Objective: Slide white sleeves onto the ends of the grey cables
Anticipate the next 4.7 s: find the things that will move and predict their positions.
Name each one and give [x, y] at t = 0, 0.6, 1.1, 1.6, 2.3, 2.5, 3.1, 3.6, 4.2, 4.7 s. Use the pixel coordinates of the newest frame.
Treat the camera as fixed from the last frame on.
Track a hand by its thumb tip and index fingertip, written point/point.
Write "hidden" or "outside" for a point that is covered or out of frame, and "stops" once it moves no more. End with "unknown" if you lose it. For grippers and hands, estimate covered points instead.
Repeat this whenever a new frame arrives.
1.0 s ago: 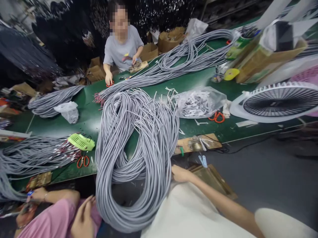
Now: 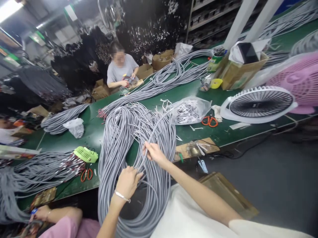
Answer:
single grey cable: [141, 163] [145, 164] [156, 173] [157, 194] [72, 174] [86, 148] [108, 140] hidden hidden hidden
short pale cable sleeve: hidden [159, 153] [166, 164] [166, 192] [203, 105] hidden hidden hidden hidden hidden
small bunch of grey cables: hidden hidden hidden hidden hidden hidden [144, 141] [135, 138] [139, 138] [143, 140]
left hand: [139, 171]/[138, 173] [142, 167]/[145, 166] [155, 171]/[158, 173] [159, 191]/[160, 197] [75, 171]/[78, 172] [87, 150]/[86, 150] [151, 145]/[148, 140] [136, 131]/[142, 133] [141, 141]/[145, 144] [142, 137]/[145, 139]
right hand: [143, 141]/[142, 150] [152, 163]/[148, 161] [159, 162]/[160, 164] [163, 190]/[170, 196] [201, 108]/[205, 115] [191, 104]/[194, 103] [153, 157]/[153, 158] [150, 153]/[151, 158] [137, 129]/[136, 127] [162, 120]/[162, 127]

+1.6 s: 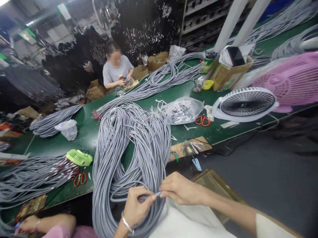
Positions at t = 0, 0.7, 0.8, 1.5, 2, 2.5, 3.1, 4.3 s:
single grey cable: [153, 196] [63, 180] [79, 152] [102, 143] hidden hidden hidden hidden
short pale cable sleeve: [162, 194] [195, 105] hidden hidden hidden hidden hidden hidden
small bunch of grey cables: hidden hidden hidden [139, 143] [129, 139] [134, 140] [138, 142] [126, 161]
left hand: [155, 193]/[156, 199] [66, 177]/[69, 178] [80, 153]/[78, 153] [146, 146]/[144, 141] [131, 132]/[137, 134] [136, 142]/[140, 145] [137, 138]/[140, 140] [122, 158]/[134, 152]
right hand: [159, 192]/[166, 197] [194, 108]/[197, 115] [184, 104]/[187, 104] [149, 158]/[149, 159] [145, 154]/[147, 160] [131, 130]/[131, 129] [157, 120]/[157, 128] [140, 160]/[134, 159]

